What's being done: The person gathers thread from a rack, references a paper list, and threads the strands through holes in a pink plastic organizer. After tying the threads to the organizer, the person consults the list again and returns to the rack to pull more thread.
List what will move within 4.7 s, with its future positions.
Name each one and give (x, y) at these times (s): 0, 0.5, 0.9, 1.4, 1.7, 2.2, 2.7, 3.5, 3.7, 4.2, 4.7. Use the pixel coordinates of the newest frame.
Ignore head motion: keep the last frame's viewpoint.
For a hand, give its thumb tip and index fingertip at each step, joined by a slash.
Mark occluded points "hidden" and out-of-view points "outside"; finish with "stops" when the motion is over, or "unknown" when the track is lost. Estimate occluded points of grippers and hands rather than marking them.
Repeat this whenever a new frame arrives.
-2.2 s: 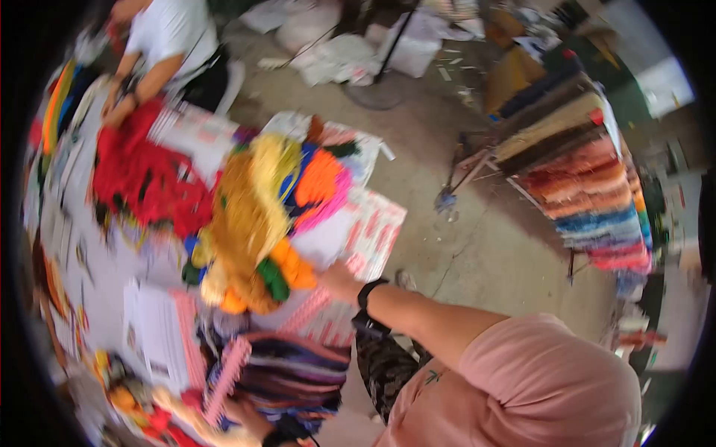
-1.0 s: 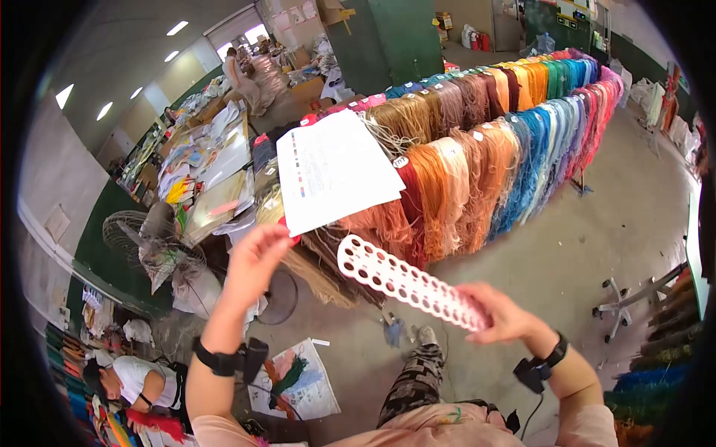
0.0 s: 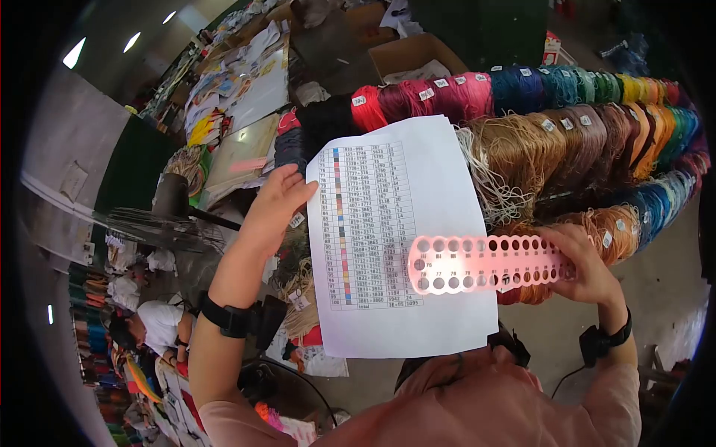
pink plastic thread organizer: (494, 264) (495, 261) (496, 260) (500, 261) (509, 267) (661, 280) hidden hidden hidden hidden hidden
printed paper list: (397, 237) (394, 235) (392, 233) (395, 234) (391, 237) (471, 246) (657, 230) hidden hidden hidden hidden
left hand: (312, 183)/(297, 168) (325, 167)/(307, 154) (332, 173)/(317, 156) (334, 188)/(333, 169) (327, 204)/(335, 191) (520, 306)/(488, 256) (681, 250)/(677, 226) unknown
right hand: (556, 284)/(546, 233) (552, 282)/(544, 233) (554, 280)/(544, 232) (554, 283)/(546, 234) (561, 288)/(557, 238) (649, 316)/(664, 281) unknown

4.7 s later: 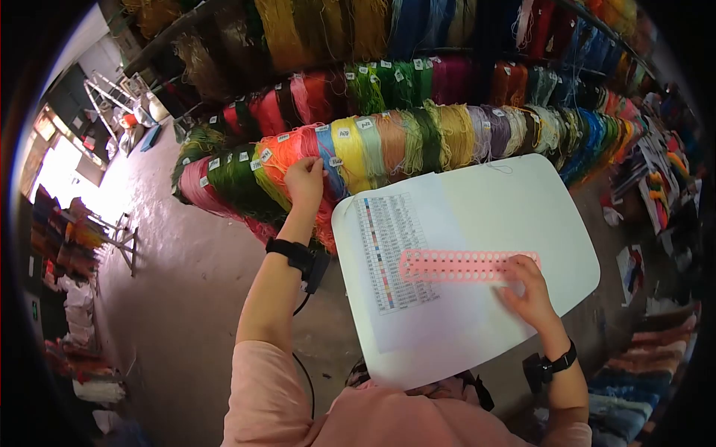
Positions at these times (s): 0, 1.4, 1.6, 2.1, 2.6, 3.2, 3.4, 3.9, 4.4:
pink plastic thread organizer: (470, 266) (477, 287) (477, 287) (466, 275) (379, 302) (347, 305) (345, 302) (351, 298) (377, 295)
pink thread strand: hidden (502, 288) (517, 241) (517, 253) (447, 250) (382, 271) (377, 274) (364, 274) (384, 273)
left hand: (321, 160)/(320, 161) (467, 390)/(474, 386) (469, 366)/(477, 356) (401, 272)/(402, 266) (345, 307)/(350, 311) (340, 319)/(348, 317) (338, 321)/(345, 321) (344, 319)/(351, 322) (344, 322)/(351, 321)
right hand: (503, 293)/(505, 270) (611, 389)/(602, 395) (661, 312)/(658, 318) (468, 251)/(465, 252) (376, 295)/(374, 292) (347, 319)/(357, 317) (342, 319)/(351, 319) (340, 320)/(345, 318) (352, 320)/(352, 316)

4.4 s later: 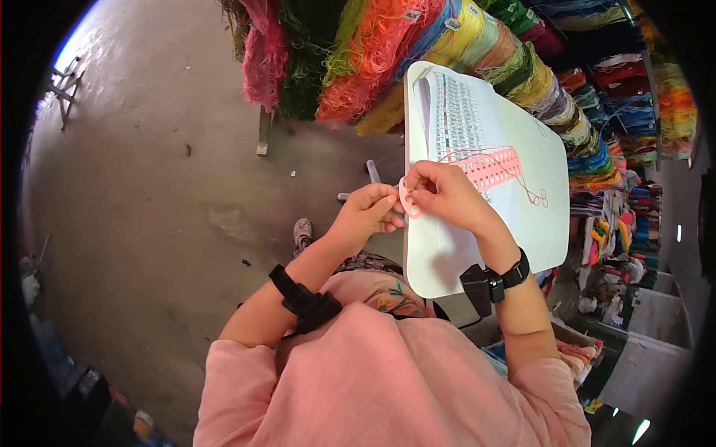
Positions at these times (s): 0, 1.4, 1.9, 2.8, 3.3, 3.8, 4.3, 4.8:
pink thread strand: (490, 156) (276, 227) hidden hidden hidden hidden hidden hidden
left hand: (393, 197)/(401, 198) (117, 267)/(124, 262) unknown

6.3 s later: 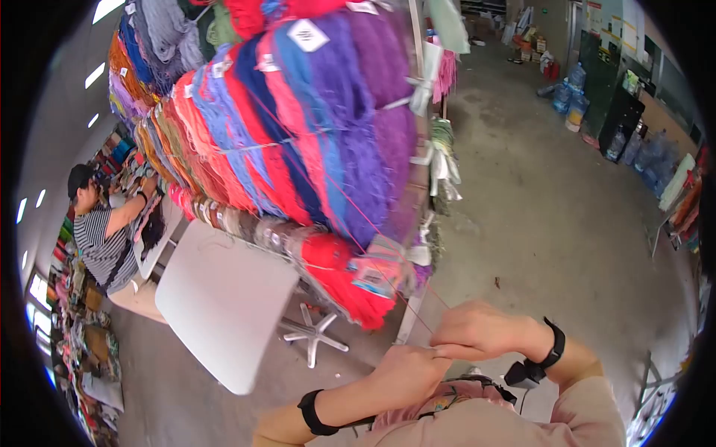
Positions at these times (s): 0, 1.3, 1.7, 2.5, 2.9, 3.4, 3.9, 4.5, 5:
red thread strand: (369, 229) (532, 99) (461, 66) (370, 78) (328, 88) (340, 87) (340, 84) (335, 87) (396, 102)
left hand: (448, 368)/(450, 362) (508, 154)/(508, 157) (467, 123)/(467, 126) (374, 90)/(375, 91) (367, 97)/(368, 100) (378, 103)/(376, 104) (373, 102)/(370, 102) (379, 92)/(375, 94) (439, 110)/(437, 108)
right hand: (446, 356)/(436, 345) (540, 83)/(540, 85) (476, 41)/(473, 43) (354, 36)/(350, 34) (351, 91)/(351, 93) (367, 98)/(365, 99) (369, 98)/(368, 98) (358, 94)/(359, 96) (361, 95)/(359, 98)

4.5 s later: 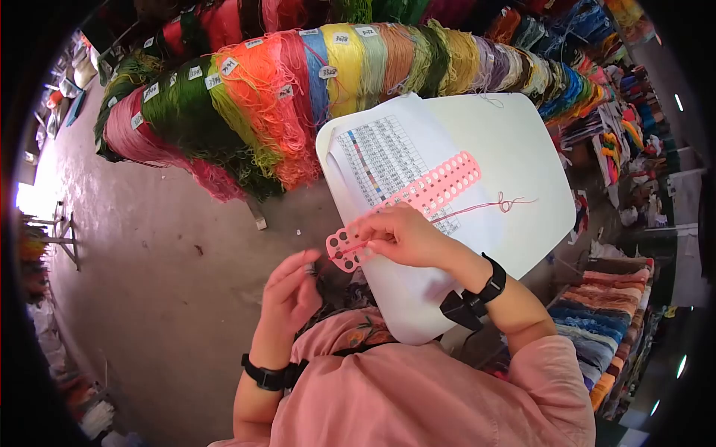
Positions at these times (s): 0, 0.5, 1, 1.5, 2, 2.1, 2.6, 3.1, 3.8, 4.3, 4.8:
pink plastic thread organizer: (407, 208) (406, 207) (403, 208) (420, 265) stops
printed paper list: (397, 173) (397, 173) (397, 173) (413, 236) stops
red thread strand: (459, 211) (274, 292) hidden hidden hidden hidden hidden hidden hidden hidden hidden
left hand: (307, 276)/(314, 259) (200, 324)/(207, 329) (273, 258)/(272, 243) (379, 202)/(391, 181) (372, 208)/(386, 188) (371, 208)/(385, 187) (376, 213)/(386, 192) (375, 214)/(391, 187) (384, 211)/(396, 188) (379, 212)/(395, 188) (377, 212)/(392, 187)
right hand: (376, 242)/(366, 235) (372, 251)/(363, 233) (426, 226)/(414, 192) (441, 283)/(446, 252) stops

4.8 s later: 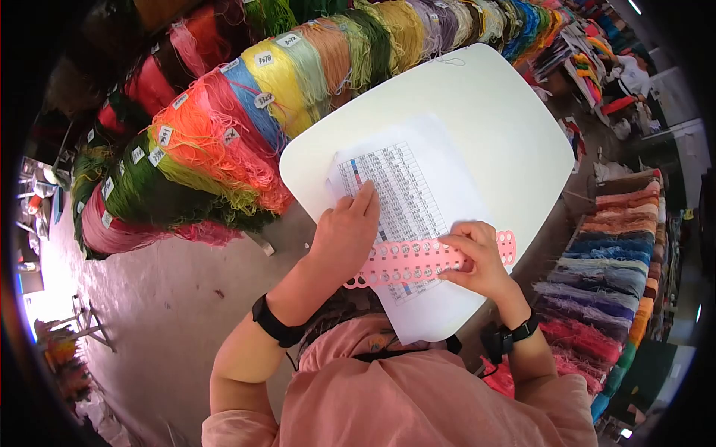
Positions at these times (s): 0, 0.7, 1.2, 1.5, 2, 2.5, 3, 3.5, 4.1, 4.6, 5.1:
pink plastic thread organizer: (427, 258) (441, 260) (517, 257) (517, 257) hidden hidden hidden hidden hidden hidden hidden
left hand: (363, 225)/(370, 194) (365, 223)/(374, 193) (542, 230)/(544, 212) (621, 371)/(621, 367) (610, 356)/(610, 355) (611, 354)/(617, 355) (611, 359)/(615, 361) (601, 377)/(601, 379) (608, 359)/(608, 359) stops
right hand: (445, 275)/(447, 243) (460, 290)/(463, 270) (543, 373)/(548, 366) (552, 401)/(559, 397) (553, 422)/(559, 423) (558, 420)/(559, 420) (560, 416)/(561, 420) (576, 409)/(577, 410) (606, 366)/(608, 365) stops

